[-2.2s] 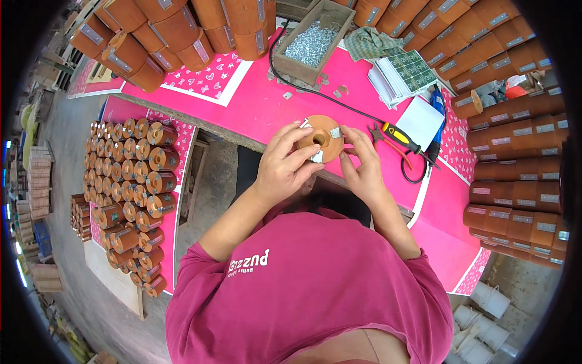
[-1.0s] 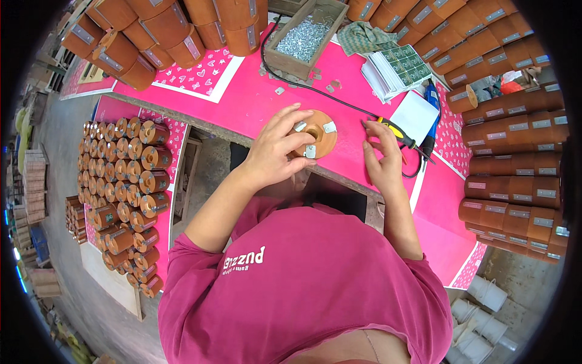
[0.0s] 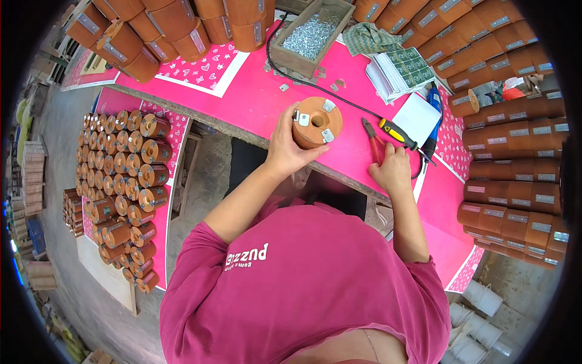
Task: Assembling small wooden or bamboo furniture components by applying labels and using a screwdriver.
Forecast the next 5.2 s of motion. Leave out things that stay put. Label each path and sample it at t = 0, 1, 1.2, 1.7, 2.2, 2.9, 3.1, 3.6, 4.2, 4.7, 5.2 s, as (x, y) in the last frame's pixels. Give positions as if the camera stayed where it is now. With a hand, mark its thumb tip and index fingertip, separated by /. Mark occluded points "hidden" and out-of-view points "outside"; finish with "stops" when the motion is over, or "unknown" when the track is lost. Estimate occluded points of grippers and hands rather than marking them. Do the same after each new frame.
left hand: (325, 150)/(297, 103) (307, 139)/(302, 119) (303, 133)/(297, 114) (308, 127)/(303, 109) (297, 123)/(298, 113) (301, 121)/(297, 111) (301, 120)/(298, 112) (298, 125)/(297, 115) (304, 131)/(307, 116) stops
right hand: (376, 163)/(390, 145) (363, 160)/(380, 143) (357, 149)/(371, 128) (342, 152)/(337, 129) (330, 162)/(333, 132) (323, 140)/(339, 121) (324, 138)/(337, 122) (328, 143)/(330, 126) (328, 148)/(329, 128) stops

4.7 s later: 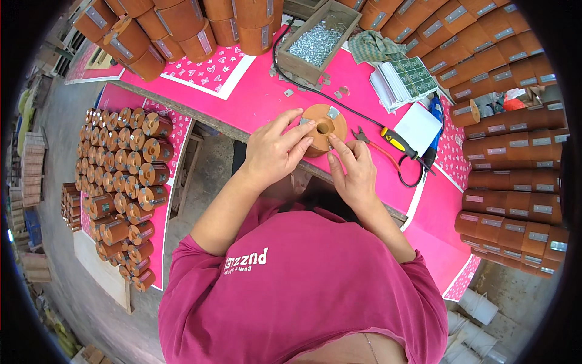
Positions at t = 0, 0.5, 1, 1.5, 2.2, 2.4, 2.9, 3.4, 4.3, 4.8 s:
wooden cylinder with metal brackets: (323, 129) (323, 129) (321, 130) (322, 129) (319, 117) stops
red-handled pliers: (370, 147) (370, 147) (370, 147) (370, 147) (361, 164) (385, 153) (430, 159) (344, 143) (340, 139) (390, 128)
left hand: (308, 139)/(311, 123) (308, 141)/(309, 121) (295, 146)/(285, 116) (306, 159)/(309, 120) (329, 142)/(314, 99) (330, 145)/(299, 90) (327, 146)/(302, 99) (328, 147)/(303, 101) (326, 145)/(302, 100) (319, 148)/(298, 99)
right hand: (329, 156)/(332, 136) (327, 158)/(331, 136) (337, 160)/(343, 133) (351, 170)/(382, 140) (365, 191)/(379, 161) (377, 179)/(390, 151) (380, 166)/(423, 132) (358, 172)/(365, 129) (352, 170)/(355, 126) (378, 160)/(399, 118)

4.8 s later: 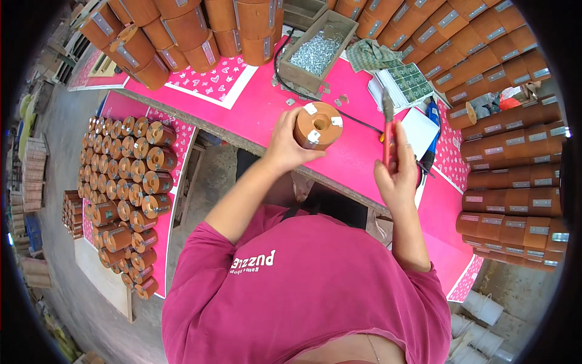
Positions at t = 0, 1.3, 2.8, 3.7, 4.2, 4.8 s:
red-handled pliers: (389, 132) (334, 153) (362, 133) (355, 138) (373, 122) (369, 126)
left hand: (321, 154)/(301, 107) (326, 149)/(298, 114) (326, 150)/(297, 114) (325, 151)/(297, 115) (329, 150)/(308, 110) (320, 144)/(316, 124)
right hand: (379, 164)/(398, 123) (347, 180)/(346, 137) (361, 169)/(373, 121) (352, 170)/(366, 125) (359, 140)/(380, 114) (317, 136)/(334, 111)

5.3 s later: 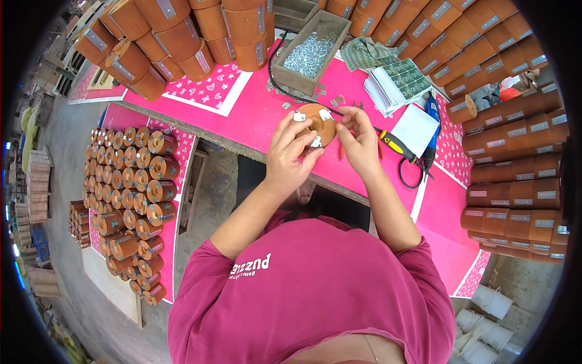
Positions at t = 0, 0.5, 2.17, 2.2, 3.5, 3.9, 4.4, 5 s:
wooden cylinder with metal brackets: (314, 126) (315, 127) (307, 120) (306, 121) (303, 123) stops
red-handled pliers: (363, 127) (363, 127) (363, 127) (363, 127) (360, 126) (381, 120) (344, 147) (339, 143)
left hand: (319, 151)/(315, 135) (320, 149)/(315, 133) (303, 141)/(304, 121) (302, 142)/(303, 121) (318, 139)/(307, 126) (316, 137)/(306, 131) (314, 141)/(304, 126) (317, 141)/(276, 104)
right hand: (336, 128)/(340, 110) (340, 122)/(327, 108) (327, 124)/(327, 127) (325, 125)/(325, 129) (345, 148)/(370, 121) (384, 137)/(382, 116) (355, 171)/(350, 133) (346, 167)/(341, 130)

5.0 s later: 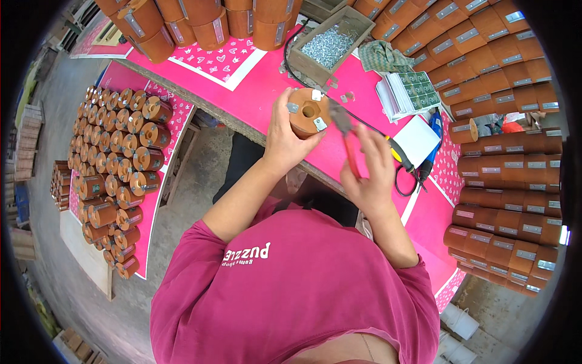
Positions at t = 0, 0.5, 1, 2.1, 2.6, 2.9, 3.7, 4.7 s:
red-handled pliers: (347, 138) (345, 133) (327, 137) (322, 132) (357, 115) (368, 113) (364, 120) (364, 120)
left hand: (321, 133)/(288, 87) (321, 131)/(285, 87) (320, 134)/(285, 89) (322, 130)/(288, 85) (321, 133)/(286, 85) (325, 132)/(312, 100) (318, 131)/(311, 118) (295, 134)/(300, 115)
right hand: (349, 163)/(353, 125) (343, 161)/(348, 121) (340, 161)/(339, 118) (342, 154)/(337, 105) (353, 143)/(364, 94) (356, 127)/(377, 101) (337, 145)/(348, 128) (342, 147)/(352, 133)

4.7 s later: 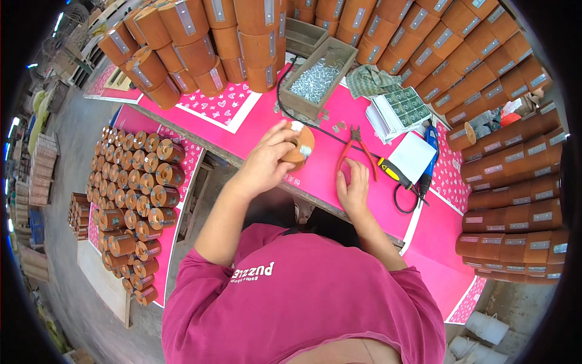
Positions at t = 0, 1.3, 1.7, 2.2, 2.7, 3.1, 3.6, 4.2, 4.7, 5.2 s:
wooden cylinder with metal brackets: (296, 144) (312, 160) (319, 161) stops
yellow and black screwdriver: (400, 177) (397, 173) (420, 156) (410, 168) (384, 162) (377, 161) (370, 162) (431, 182) (430, 195) (428, 195)
left hand: (291, 166)/(293, 149) (315, 182)/(308, 168) (318, 184)/(313, 169) (318, 183)/(314, 171) (320, 185)/(315, 171) (319, 183)/(315, 170) (318, 182)/(315, 170) (319, 181)/(315, 169) (316, 184)/(316, 169) (307, 173)/(313, 168)
right hand: (340, 174)/(348, 159) (377, 166)/(390, 149) (413, 165)/(418, 143) (442, 156)/(445, 138) (403, 141)/(410, 132) (390, 139)/(401, 131) (379, 140)/(390, 132) (457, 166)/(457, 167) (455, 179)/(453, 181) (454, 179)/(453, 179)

